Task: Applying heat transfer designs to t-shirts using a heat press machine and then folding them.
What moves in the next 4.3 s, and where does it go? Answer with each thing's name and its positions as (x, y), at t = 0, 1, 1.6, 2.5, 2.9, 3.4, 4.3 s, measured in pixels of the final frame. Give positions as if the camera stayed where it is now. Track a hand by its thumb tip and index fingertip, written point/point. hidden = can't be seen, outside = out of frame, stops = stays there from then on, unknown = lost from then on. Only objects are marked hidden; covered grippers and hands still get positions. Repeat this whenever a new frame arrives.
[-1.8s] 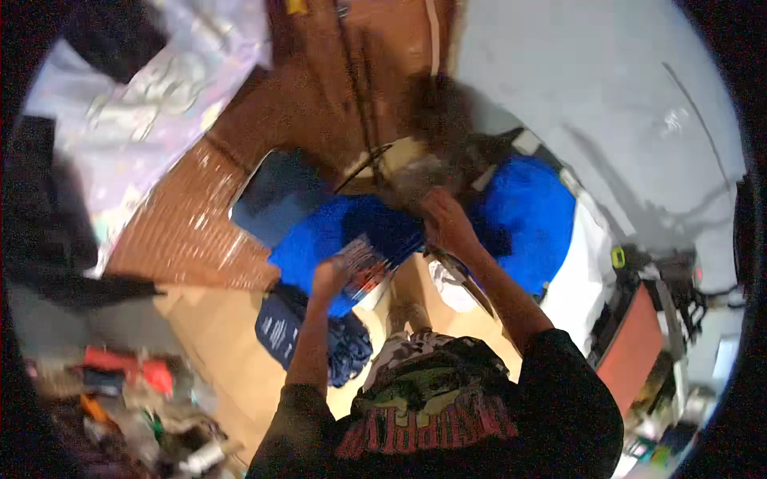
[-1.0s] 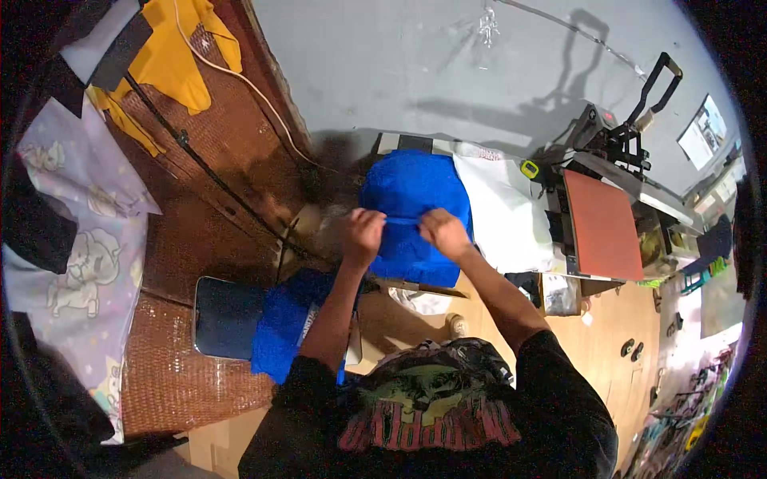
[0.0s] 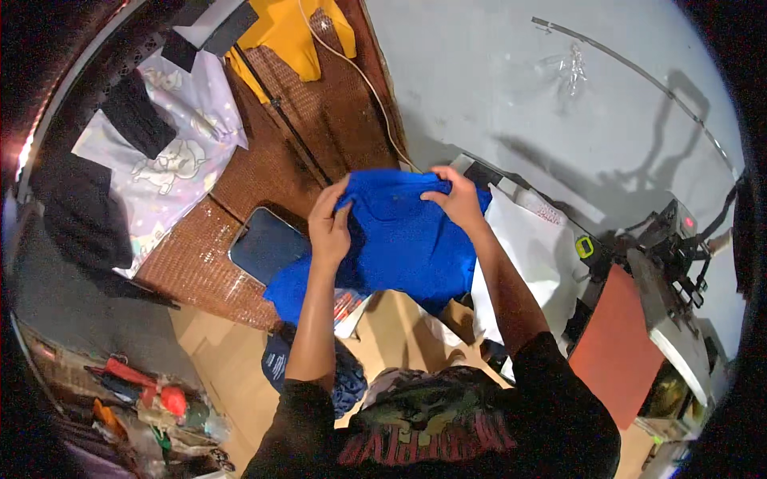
blue t-shirt: (401, 239) (440, 418) (563, 442) (607, 420) (638, 367) (597, 375) (593, 321)
left hand: (347, 201)/(349, 189) (345, 386)/(350, 366) (527, 418)/(516, 406) (622, 348)/(624, 332) (632, 285)/(641, 268) (570, 331)/(572, 317) (597, 247)/(594, 220)
right hand: (422, 197)/(436, 167) outside unknown

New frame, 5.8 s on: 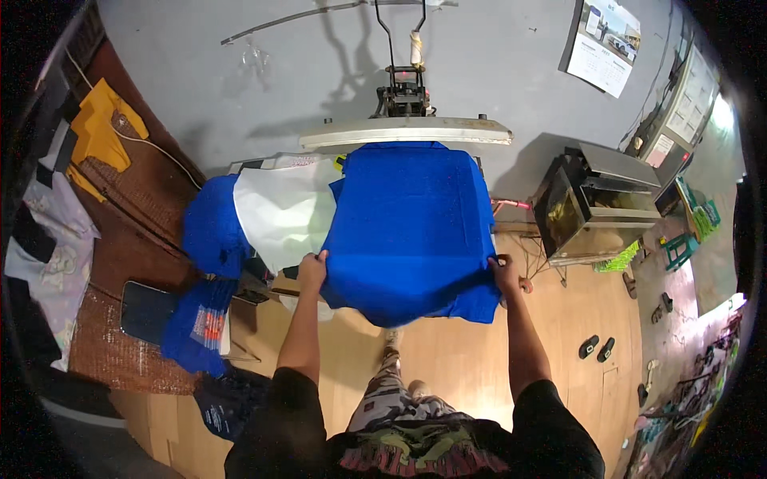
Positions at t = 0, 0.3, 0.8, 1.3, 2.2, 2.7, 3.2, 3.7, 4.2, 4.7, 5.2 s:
blue t-shirt: (410, 234) (409, 218) stops
white protective sheet: (283, 216) (283, 216) (277, 208) (296, 197) (291, 176) (283, 205) stops
printed transfer film: hidden hidden hidden (272, 155) (240, 155) (245, 208) (393, 209) (398, 208) (409, 201) stops
left hand: (323, 251)/(317, 259) (339, 251)/(336, 242) (245, 208)/(234, 208) (263, 178)/(270, 178) (240, 176)/(230, 169) (236, 204)/(222, 184) (370, 227)/(360, 207) (374, 235)/(372, 216) (385, 229)/(382, 211) (374, 240)/(376, 226) (373, 240)/(374, 224)
right hand: (493, 260)/(501, 255) (480, 261)/(483, 251) (304, 243)/(306, 222) (278, 201)/(290, 192) (297, 184)/(304, 183) (278, 201)/(248, 227) (444, 204)/(451, 189) (427, 243)/(431, 225) (437, 241)/(439, 222) (442, 245)/(442, 230) (446, 247)/(446, 235)

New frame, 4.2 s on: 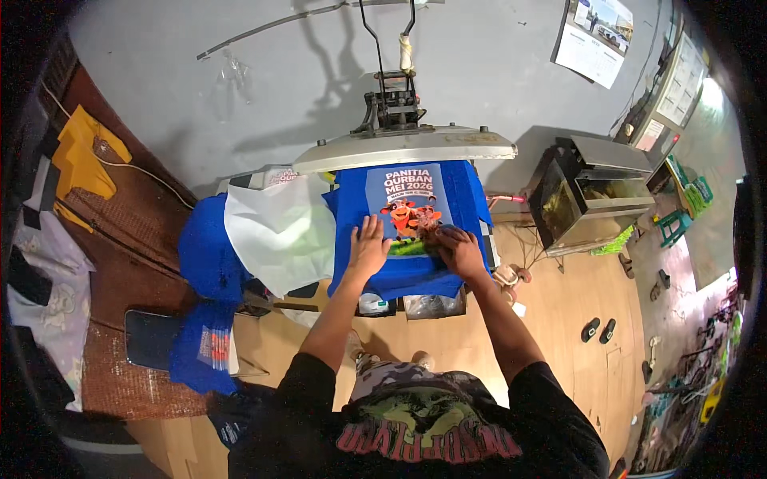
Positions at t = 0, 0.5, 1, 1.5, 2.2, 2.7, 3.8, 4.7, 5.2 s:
white protective sheet: (280, 234) (280, 234) (280, 234) (280, 234) (280, 234) (273, 232) (259, 253) (421, 236) (415, 228)
left hand: (385, 240)/(380, 223) (375, 254)/(376, 238) (374, 253)/(374, 237) (373, 253)/(373, 237) (375, 254)/(373, 240) (317, 251)/(302, 237) (230, 288)/(221, 276) (368, 268)/(356, 250) (365, 264)/(355, 248)
right hand: (439, 250)/(439, 230) (444, 254)/(443, 239) (448, 254)/(447, 243) (447, 255)/(446, 244) (452, 252)/(450, 242) (408, 250)/(405, 235) (317, 239)/(320, 233) (485, 249)/(499, 235) (470, 251)/(478, 232)

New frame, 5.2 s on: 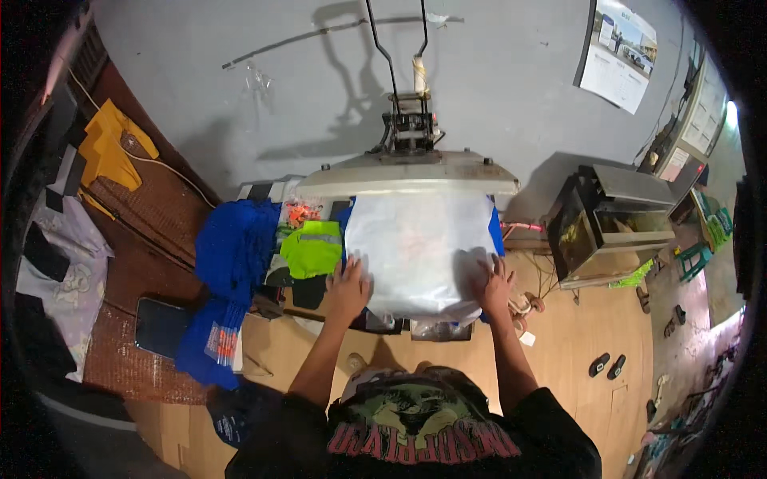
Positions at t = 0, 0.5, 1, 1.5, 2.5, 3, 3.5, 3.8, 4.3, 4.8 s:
white protective sheet: (419, 254) (418, 306) stops
heat press lid with handle: (410, 172) (410, 172) (422, 180) (420, 199) (419, 222) stops
left hand: (368, 284)/(360, 267) (392, 102)/(388, 60) outside (382, 29)/(382, 30) (404, 276)/(399, 274) stops
right hand: (475, 281)/(484, 263) (420, 100)/(421, 55) outside (414, 29)/(425, 20) (417, 274)/(426, 274) (418, 267)/(425, 266) (419, 267)/(424, 264) (419, 269)/(426, 266) stops

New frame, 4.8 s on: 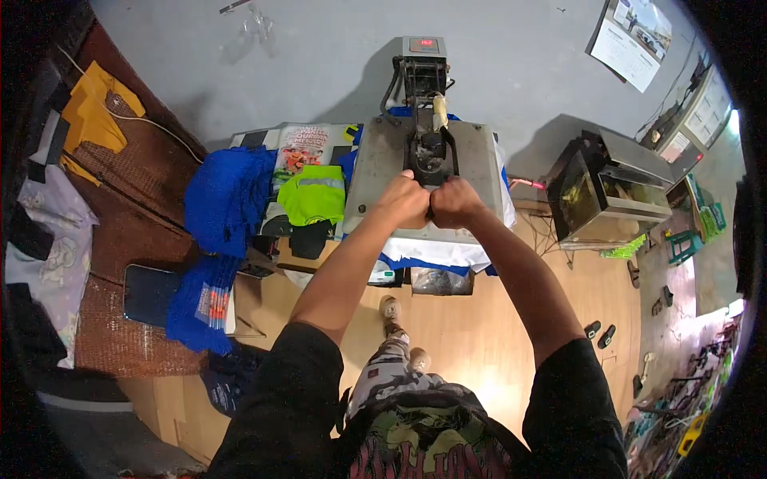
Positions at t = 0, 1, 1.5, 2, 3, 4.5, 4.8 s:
neon yellow safety vest: (313, 195) (313, 195) (313, 195) (312, 197) (364, 200) (361, 201) (311, 190)
left hand: (422, 213)/(413, 210) (417, 217)/(412, 212) (369, 199)/(361, 181) (332, 215)/(330, 206) (393, 186)/(377, 168) (380, 185)/(370, 183) (305, 177)/(298, 177)
right hand: (439, 210)/(445, 212) (438, 213)/(444, 214) (432, 226)/(444, 217) (422, 235)/(437, 227) (410, 231)/(421, 221) (433, 216)/(443, 210) (427, 213)/(437, 202)

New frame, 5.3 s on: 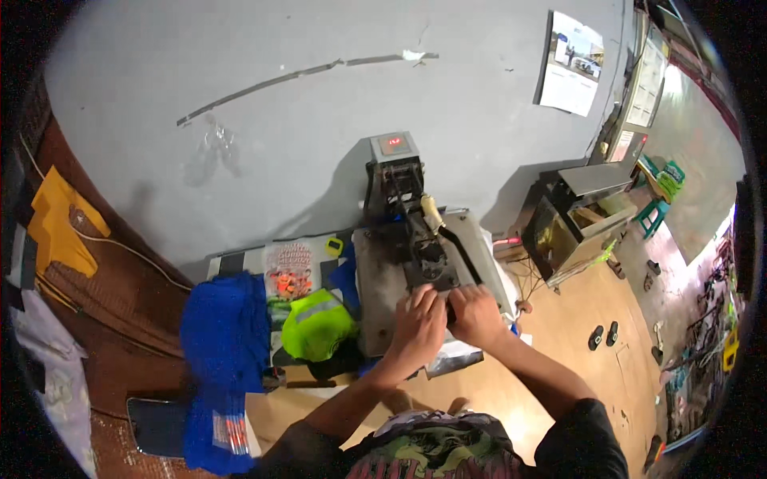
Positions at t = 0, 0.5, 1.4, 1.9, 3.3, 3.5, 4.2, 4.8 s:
white protective sheet: (455, 350) (455, 350) (455, 350) (455, 350) (386, 309) (311, 326) (271, 324) (277, 322)
heat press lid with handle: (425, 275) (437, 272) (420, 234) (419, 226) (431, 223) stops
left hand: (447, 310)/(445, 296) (452, 314)/(444, 314) (390, 39)/(390, 28) (379, 43)/(382, 16) (320, 338)/(313, 336) (251, 342)/(246, 336) (244, 332)/(231, 323) (376, 314)/(364, 299)
right hand: (450, 312)/(453, 303) (456, 307)/(459, 301) (406, 48)/(405, 27) (408, 53)/(398, 15) (457, 324)/(463, 307) (375, 336)/(381, 317) (312, 348)/(322, 328) (478, 294)/(484, 280)

